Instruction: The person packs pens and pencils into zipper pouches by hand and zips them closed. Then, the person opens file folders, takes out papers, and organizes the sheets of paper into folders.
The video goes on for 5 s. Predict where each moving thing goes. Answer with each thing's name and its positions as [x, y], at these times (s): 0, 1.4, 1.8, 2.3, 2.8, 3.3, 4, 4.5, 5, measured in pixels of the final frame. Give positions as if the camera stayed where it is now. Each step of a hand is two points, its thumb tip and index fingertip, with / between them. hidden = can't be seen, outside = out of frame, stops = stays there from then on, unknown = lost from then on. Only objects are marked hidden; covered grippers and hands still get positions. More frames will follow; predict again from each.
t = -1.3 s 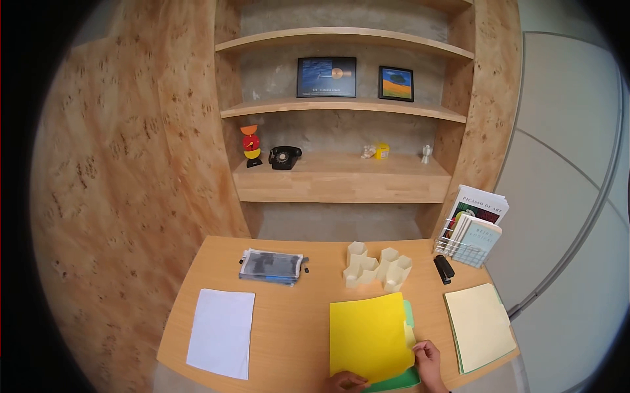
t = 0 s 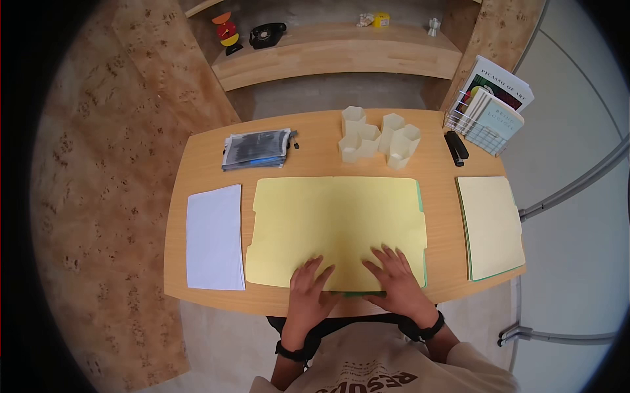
yellow file folder: [337, 233] [340, 236] [325, 250] [325, 257] stops
manila folder with papers: [491, 226] [491, 226] [491, 226] [491, 221] [507, 203] [364, 239] [357, 240] [345, 250] [381, 242]
left hand: [338, 294]/[331, 270] [344, 297]/[338, 281] [340, 295]/[337, 281] [341, 297]/[336, 285] [339, 295]/[335, 280] [321, 278]/[337, 256] [381, 314]/[354, 260] [368, 317]/[342, 263] [363, 314]/[373, 301]
right hand: [371, 290]/[368, 263] [425, 243]/[433, 232] [425, 245]/[432, 233] [467, 244]/[484, 238] [525, 249]/[523, 246] [415, 246]/[409, 240] [372, 265]/[363, 247] [372, 269]/[361, 250] [380, 266]/[366, 247]

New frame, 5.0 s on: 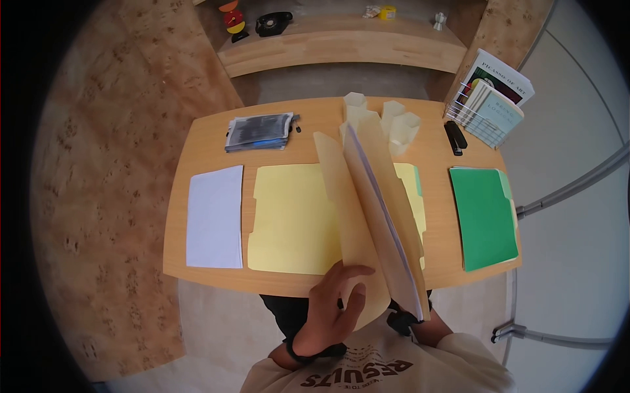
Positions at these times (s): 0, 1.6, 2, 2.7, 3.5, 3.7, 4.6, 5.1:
manila folder with papers: [376, 221] [386, 218] [372, 221] [382, 221] [398, 221] [392, 208] [495, 214] [488, 215]
left hand: [354, 288]/[365, 274] [363, 282]/[355, 251] [387, 287]/[370, 272] [372, 279]/[359, 280] [337, 243]/[322, 210] [337, 245]/[319, 216] [356, 267]/[356, 251] [352, 273]/[351, 253]

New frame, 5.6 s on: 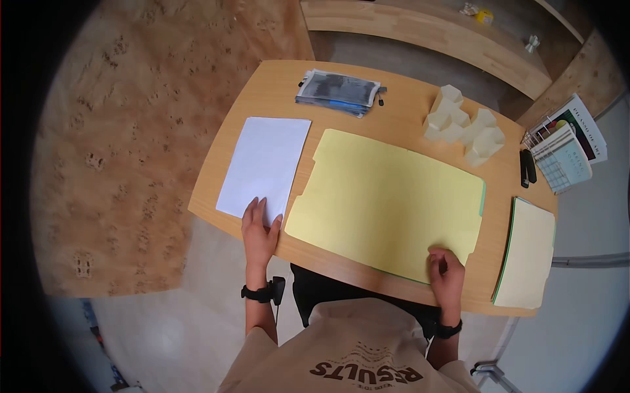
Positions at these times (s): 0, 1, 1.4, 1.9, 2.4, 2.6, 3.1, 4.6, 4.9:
white paper sheet: [263, 169] [421, 214] [423, 214] [431, 221] stops
left hand: [275, 216]/[263, 198] [421, 280]/[424, 257] [386, 265]/[387, 221] [382, 270]/[389, 239] stops
right hand: [438, 260]/[435, 255] [444, 259]/[447, 247] [448, 258]/[450, 254] [453, 255]/[459, 259] [452, 259]/[458, 264] [452, 259]/[457, 262] [455, 261]/[471, 244] stops

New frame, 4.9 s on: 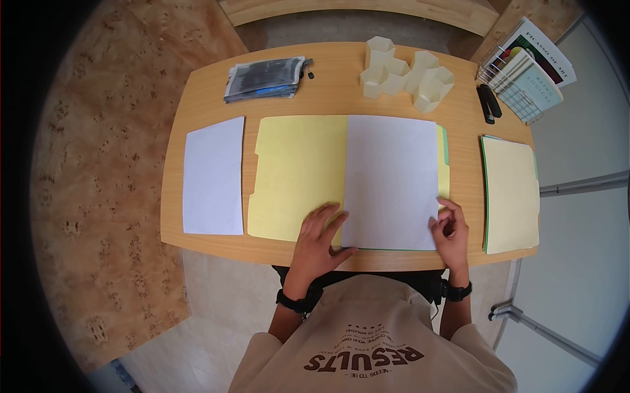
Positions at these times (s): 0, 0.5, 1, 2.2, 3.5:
white paper sheet: [214, 177] [212, 177] [223, 173] [390, 180] [393, 183]
left hand: [353, 247]/[347, 214] [238, 218]/[221, 205] [223, 223]/[215, 210] [359, 249]/[351, 207] [359, 247]/[355, 212]
right hand: [434, 221]/[440, 202] [449, 217]/[451, 209] [459, 218]/[460, 211] [437, 216]/[435, 212] [444, 223]/[442, 219]

